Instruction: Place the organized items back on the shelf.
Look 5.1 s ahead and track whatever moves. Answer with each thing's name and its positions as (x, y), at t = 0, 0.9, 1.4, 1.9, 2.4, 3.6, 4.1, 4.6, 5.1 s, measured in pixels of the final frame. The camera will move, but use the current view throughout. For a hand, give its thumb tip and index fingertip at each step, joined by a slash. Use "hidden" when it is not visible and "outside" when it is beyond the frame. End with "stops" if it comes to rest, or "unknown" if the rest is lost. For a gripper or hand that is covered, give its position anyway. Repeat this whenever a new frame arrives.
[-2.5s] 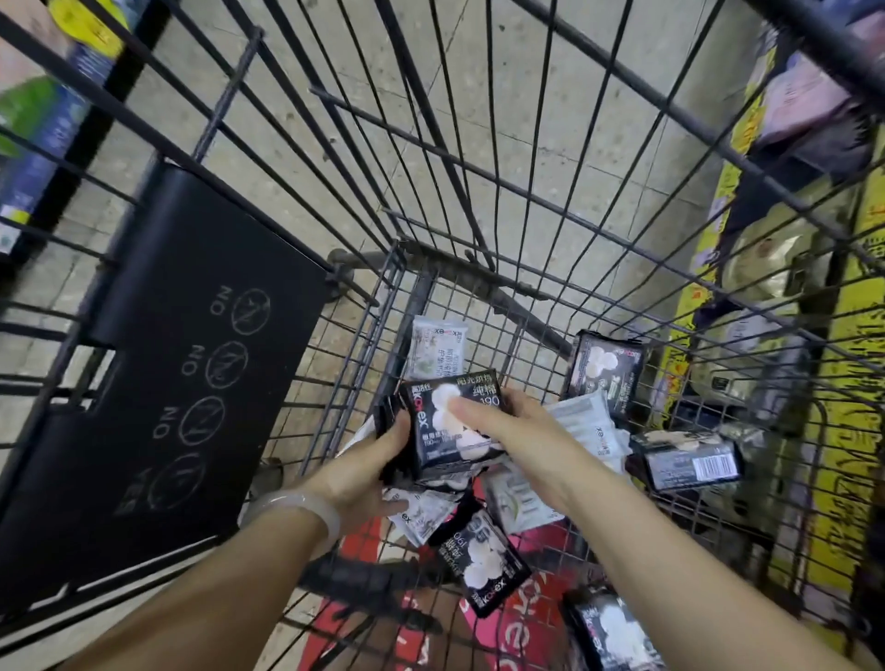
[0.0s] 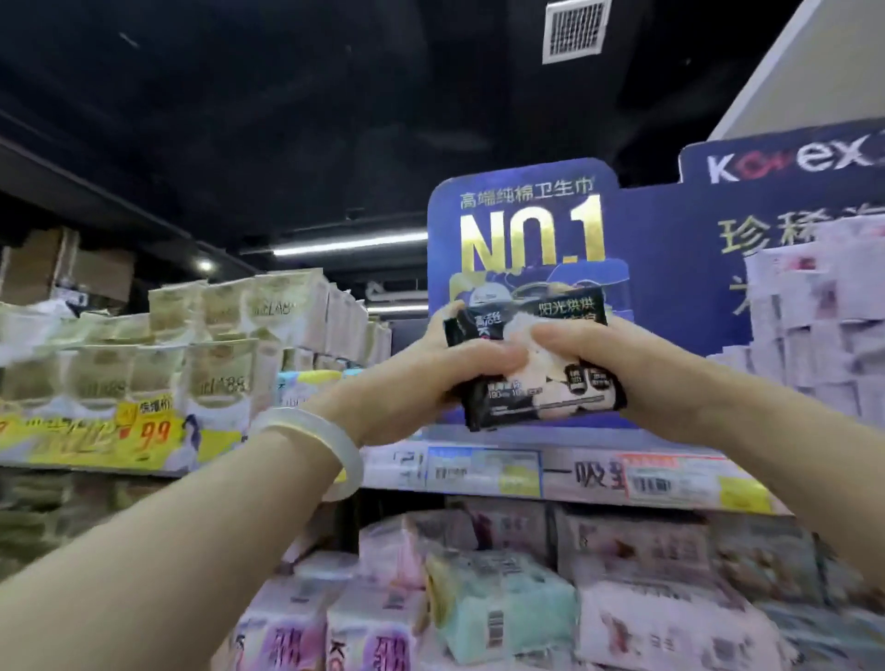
stack of black Kotex pad packs: (536, 357) (516, 390) (493, 395) (465, 395) (454, 395) (458, 391) hidden hidden hidden
left hand: (524, 366)/(516, 341) (513, 401)/(511, 400) unknown
right hand: (532, 347)/(524, 343) (519, 403)/(506, 376) (485, 403)/(496, 361) (473, 419)/(495, 355) (473, 433)/(471, 417) (275, 531)/(272, 385) unknown

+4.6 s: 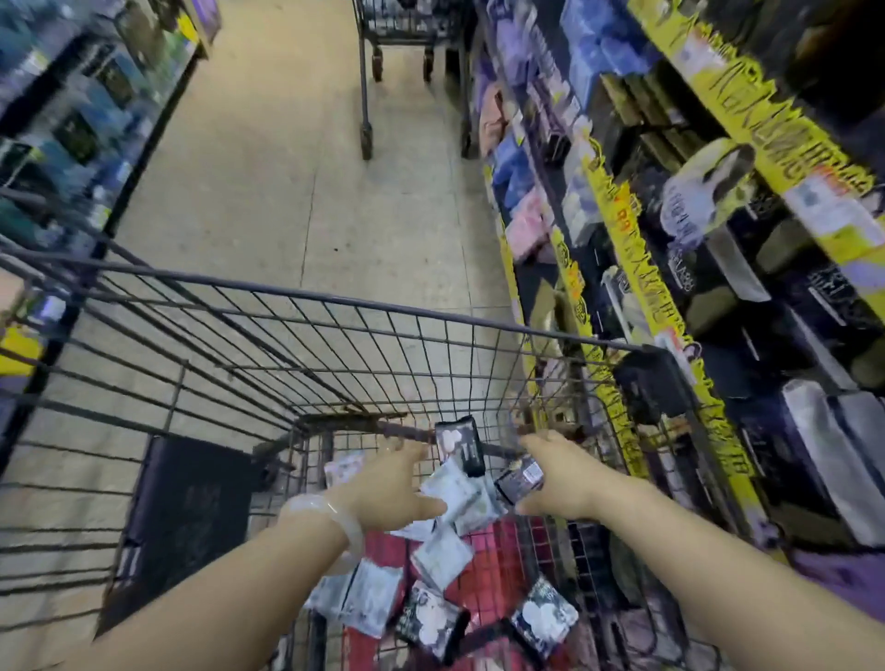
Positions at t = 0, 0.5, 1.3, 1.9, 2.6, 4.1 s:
black Kotex pad pack: (459, 445) (459, 445) (450, 446) (432, 472) (418, 490) (416, 504)
black Kotex pad pack: (520, 480) (520, 480) (506, 444) (496, 446) (476, 456) (433, 492)
left hand: (445, 500)/(426, 444) (495, 437)/(436, 413) (449, 439)/(455, 437) (430, 471)/(428, 464) (411, 483)/(417, 477) (414, 491)/(427, 470)
right hand: (511, 503)/(519, 432) (532, 485)/(504, 434) (507, 445)/(505, 438) (501, 441)/(495, 441) (483, 458)/(474, 449) (421, 478)/(429, 457)

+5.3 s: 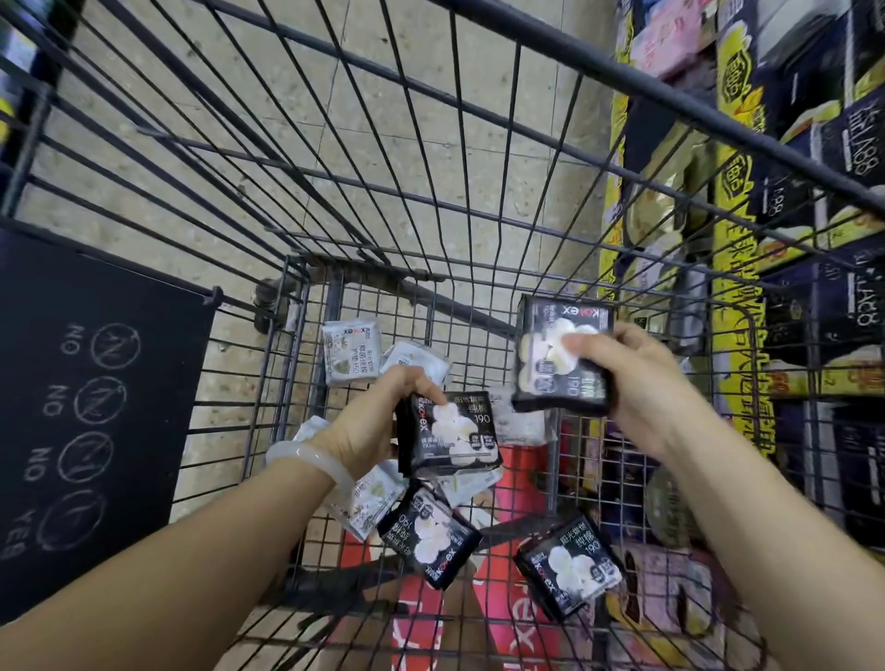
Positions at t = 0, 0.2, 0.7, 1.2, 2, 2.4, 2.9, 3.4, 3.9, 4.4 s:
black Kotex pad pack: (451, 432) (437, 435) (465, 464) (454, 468) hidden hidden (466, 458) (460, 477) (393, 391) (365, 523)
black Kotex pad pack: (566, 354) (510, 423) (467, 412) (458, 423) (482, 478) (487, 509) (455, 434) (468, 454) (401, 370) (368, 504)
black Kotex pad pack: (568, 566) (568, 566) (568, 566) (568, 566) (566, 562) (559, 570) (559, 433) (511, 392) (421, 306) (370, 455)
left hand: (428, 365)/(450, 404) (430, 340)/(462, 408) (466, 426)/(461, 398) (466, 447)/(446, 382) (490, 509)/(470, 447) (507, 535)/(471, 461) (495, 455)/(492, 439) (461, 386)/(490, 404) (400, 299)/(416, 278) (370, 454)/(381, 471)
right hand: (550, 352)/(569, 328) (499, 424)/(483, 369) (497, 364)/(488, 358) (529, 423)/(523, 420) (596, 584)/(574, 490) (572, 585)/(568, 516) (592, 465)/(572, 384) (497, 387)/(479, 381) (402, 285)/(405, 273) (429, 431)/(428, 454)

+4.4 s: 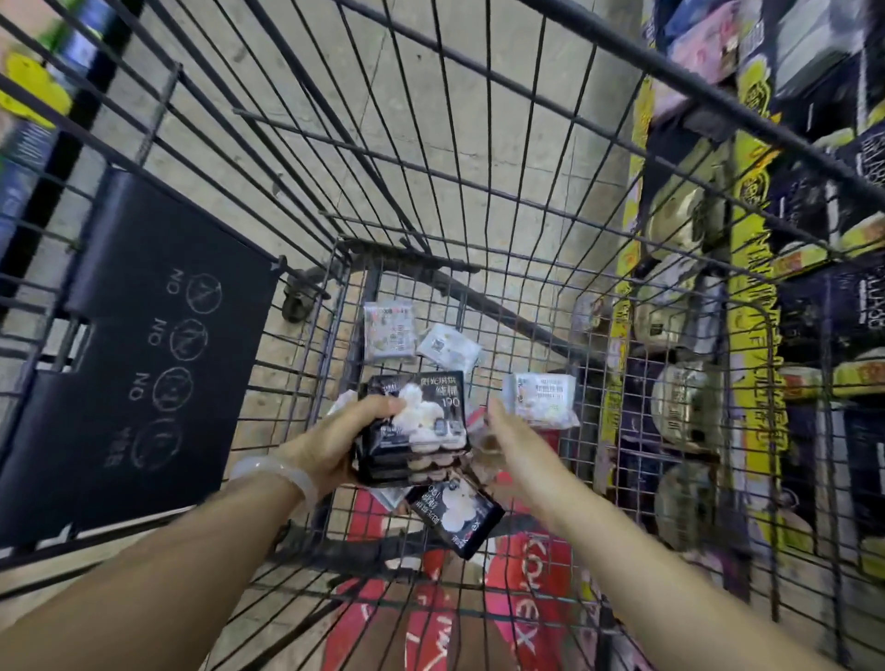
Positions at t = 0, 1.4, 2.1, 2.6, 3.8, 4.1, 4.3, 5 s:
black Kotex pad pack: (413, 416) (388, 417) (384, 415) hidden hidden hidden hidden hidden
black Kotex pad pack: (455, 510) (449, 393) (451, 400) (414, 412) (402, 424) (454, 384) (487, 377) (438, 362)
left hand: (417, 413)/(422, 434) (414, 397)/(398, 403) (393, 379)/(399, 389) (371, 370)/(422, 406) (389, 422)/(428, 424) (434, 379)/(465, 384) (481, 363)/(491, 377) (432, 328)/(447, 346)
right hand: (470, 398)/(461, 426) (414, 417)/(454, 327) (438, 352)/(492, 347) (395, 370)/(442, 373) (412, 379)/(375, 411) (480, 351)/(440, 374) (483, 324)/(447, 352) (449, 322)/(436, 351)

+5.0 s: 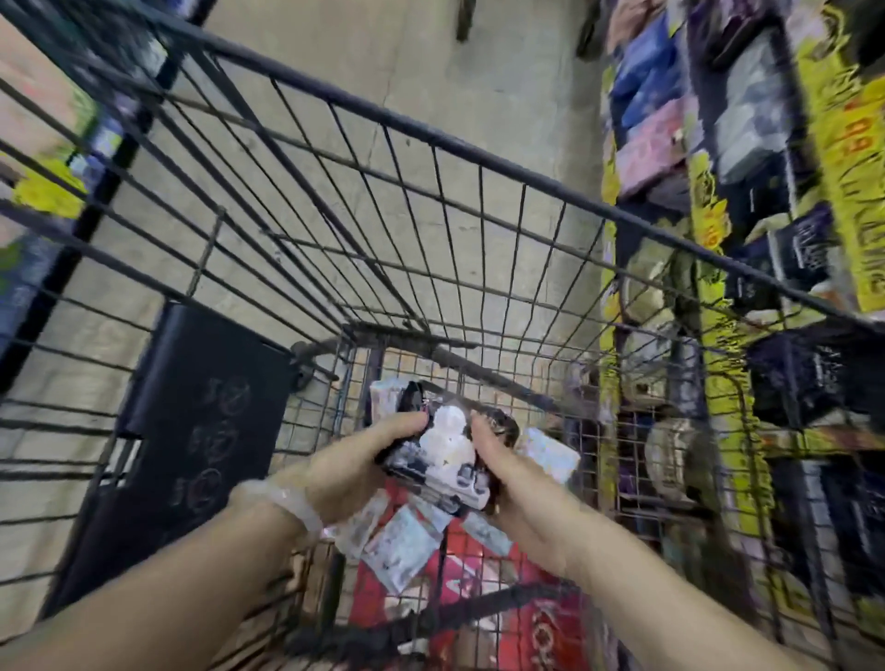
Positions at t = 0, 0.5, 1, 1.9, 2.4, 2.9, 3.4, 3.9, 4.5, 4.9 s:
black Kotex pad pack: (447, 448) (454, 463) (466, 455) hidden hidden hidden hidden hidden hidden hidden
left hand: (442, 423)/(454, 432) (442, 449)/(436, 451) (468, 444)/(478, 467) unknown
right hand: (458, 420)/(442, 432) (477, 457)/(467, 447) (489, 432)/(451, 452) unknown

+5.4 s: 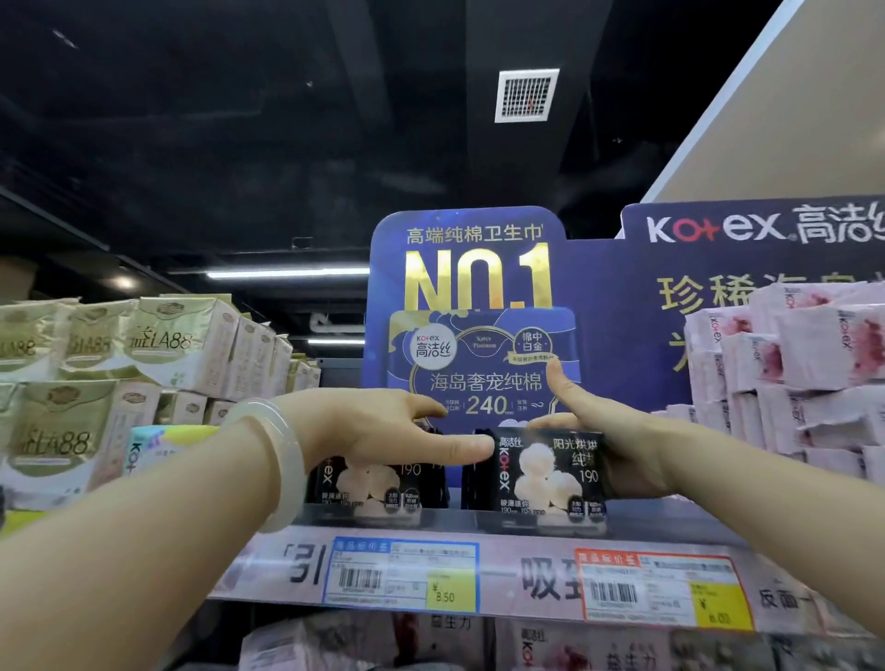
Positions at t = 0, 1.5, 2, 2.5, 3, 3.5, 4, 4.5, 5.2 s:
black Kotex pad pack: (539, 477) (496, 471) (498, 471) (492, 472) (493, 472) (494, 475) (490, 481) stops
left hand: (494, 440)/(459, 418) (483, 497)/(477, 419) (503, 492)/(486, 415) (487, 500)/(472, 431) (473, 481)/(445, 445) (466, 451)/(454, 412) (412, 352)/(400, 389) (470, 454)/(446, 403) outside
right hand: (542, 361)/(519, 440) (580, 543)/(483, 471) (570, 501)/(504, 412) (494, 375)/(480, 437) (465, 369)/(466, 449) (462, 362)/(466, 440) (479, 323)/(473, 386) (481, 427)/(483, 397) outside

